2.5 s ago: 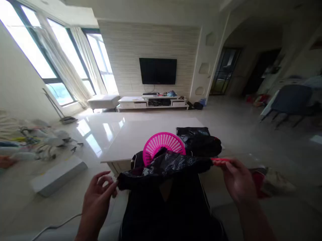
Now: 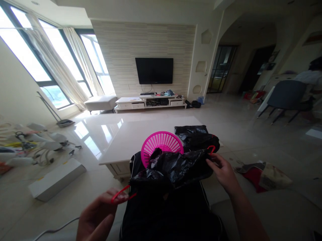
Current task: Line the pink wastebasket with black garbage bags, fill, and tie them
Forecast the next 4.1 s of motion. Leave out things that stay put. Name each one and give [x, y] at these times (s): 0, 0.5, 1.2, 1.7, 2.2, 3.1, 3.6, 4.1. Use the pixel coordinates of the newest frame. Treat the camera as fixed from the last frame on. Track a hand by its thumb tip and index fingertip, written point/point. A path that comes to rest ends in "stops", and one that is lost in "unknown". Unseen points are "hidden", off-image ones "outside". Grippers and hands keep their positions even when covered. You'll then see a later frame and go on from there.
black garbage bag with red drawstring: [170, 169] [170, 173] [172, 175] [167, 170] [163, 170] [170, 173] stops
left hand: [116, 211]/[117, 202] [120, 213]/[123, 201] [138, 195]/[137, 189] [119, 200]/[126, 194] [118, 211]/[114, 208] [133, 209]/[128, 201] [135, 208]/[132, 200] [139, 203]/[137, 193]
right hand: [205, 159]/[207, 156] [220, 160]/[221, 168] [239, 190]/[228, 173] [220, 185]/[209, 161] [210, 179]/[204, 156] [227, 169]/[211, 153] [242, 206]/[219, 165] outside/[227, 187]

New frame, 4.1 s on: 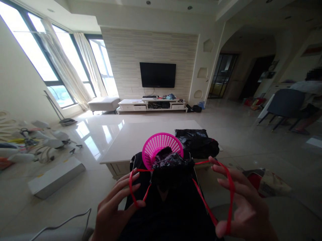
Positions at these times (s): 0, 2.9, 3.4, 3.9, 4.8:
black garbage bag with red drawstring: [171, 168] [153, 171] [153, 170] [157, 173] [154, 176]
right hand: [217, 233]/[220, 180] [194, 170]/[187, 164] [193, 155]/[202, 135] [212, 170]/[204, 146] [171, 235]/[159, 171]

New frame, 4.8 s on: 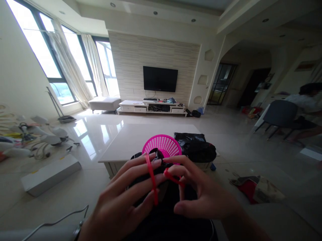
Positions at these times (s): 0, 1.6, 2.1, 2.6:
black garbage bag with red drawstring: [160, 167] hidden [107, 139] hidden
pink plastic wastebasket: [162, 146] [162, 154] [162, 159] [162, 157]
right hand: [174, 215]/[165, 164] [175, 152]/[178, 142] [175, 168]/[182, 158] [175, 165]/[182, 157]

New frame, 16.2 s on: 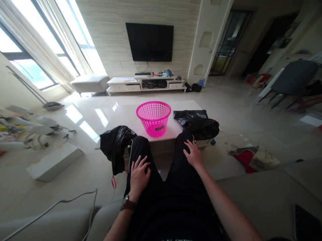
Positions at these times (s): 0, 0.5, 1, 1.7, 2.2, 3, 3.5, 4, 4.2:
pink plastic wastebasket: [154, 118] [154, 118] [154, 118] [154, 118] [154, 118] [153, 117] [161, 132] [149, 138] [134, 147]
black garbage bag with red drawstring: [198, 124] [198, 124] [198, 124] [198, 124] [196, 122] [203, 119] [234, 127] [254, 129] hidden
left hand: [148, 168]/[151, 164] [148, 168]/[151, 164] [148, 168]/[151, 164] [148, 168]/[151, 164] [148, 168]/[151, 164] [151, 123]/[150, 119] [158, 151]/[156, 146] [155, 160]/[160, 157] [230, 223]/[263, 238]
right hand: [185, 149]/[184, 143] [185, 149]/[184, 143] [185, 149]/[184, 143] [185, 149]/[184, 143] [194, 129]/[190, 130] [215, 104]/[218, 98] [252, 78]/[263, 67] [237, 69]/[240, 43] [199, 96]/[161, 61]

